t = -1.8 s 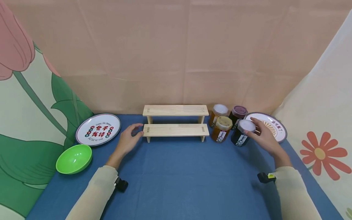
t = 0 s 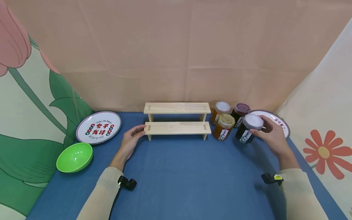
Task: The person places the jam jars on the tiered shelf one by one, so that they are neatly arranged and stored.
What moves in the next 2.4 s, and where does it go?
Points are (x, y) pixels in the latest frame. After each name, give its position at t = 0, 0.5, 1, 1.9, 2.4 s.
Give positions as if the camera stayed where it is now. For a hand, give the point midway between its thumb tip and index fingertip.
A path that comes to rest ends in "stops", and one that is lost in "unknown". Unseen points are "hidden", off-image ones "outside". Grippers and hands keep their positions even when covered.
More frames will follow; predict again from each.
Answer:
dark jam jar with white lid: (249, 129) (252, 121) (244, 113) (213, 104) (194, 100)
right hand: (252, 122) (255, 114) (247, 105) (215, 96) (195, 92)

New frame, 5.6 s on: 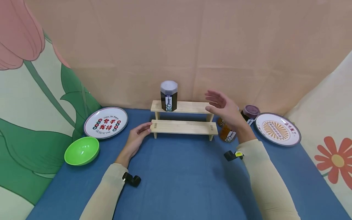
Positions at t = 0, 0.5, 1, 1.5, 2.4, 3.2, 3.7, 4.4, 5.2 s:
amber jam jar with yellowish lid: (227, 133) (227, 133) (227, 133) (227, 133) (232, 129) (232, 128) (233, 122) (224, 111) (207, 99)
right hand: (205, 99) (227, 108) (238, 117) (236, 121) (233, 122) (233, 121) (234, 115) (225, 104) (208, 90)

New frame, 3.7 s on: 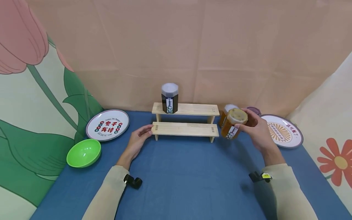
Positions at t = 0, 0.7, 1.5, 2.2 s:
amber jam jar with yellowish lid: (234, 124) (224, 113) (207, 101) (200, 98)
right hand: (235, 117) (225, 105) (209, 92) (201, 89)

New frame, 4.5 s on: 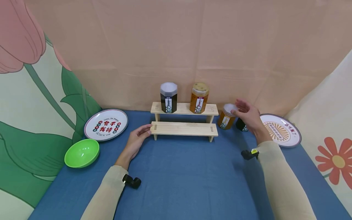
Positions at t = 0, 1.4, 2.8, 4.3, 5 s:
orange jam jar with white lid: (227, 117) (226, 117) (231, 120) (199, 118) (178, 119)
right hand: (232, 104) (227, 110) (231, 112) (199, 109) (176, 111)

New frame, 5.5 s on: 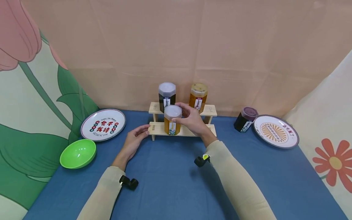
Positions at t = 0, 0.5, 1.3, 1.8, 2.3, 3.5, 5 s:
right hand: (171, 111) (172, 112) (170, 114) (169, 114) (177, 115) (251, 107) (247, 117)

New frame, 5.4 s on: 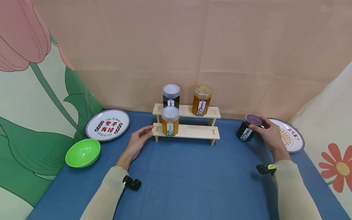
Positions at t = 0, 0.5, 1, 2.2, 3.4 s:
dark jam jar with purple lid: (249, 128) (249, 125) (243, 124) (210, 127) (204, 125)
right hand: (250, 119) (250, 117) (245, 115) (211, 118) (208, 118)

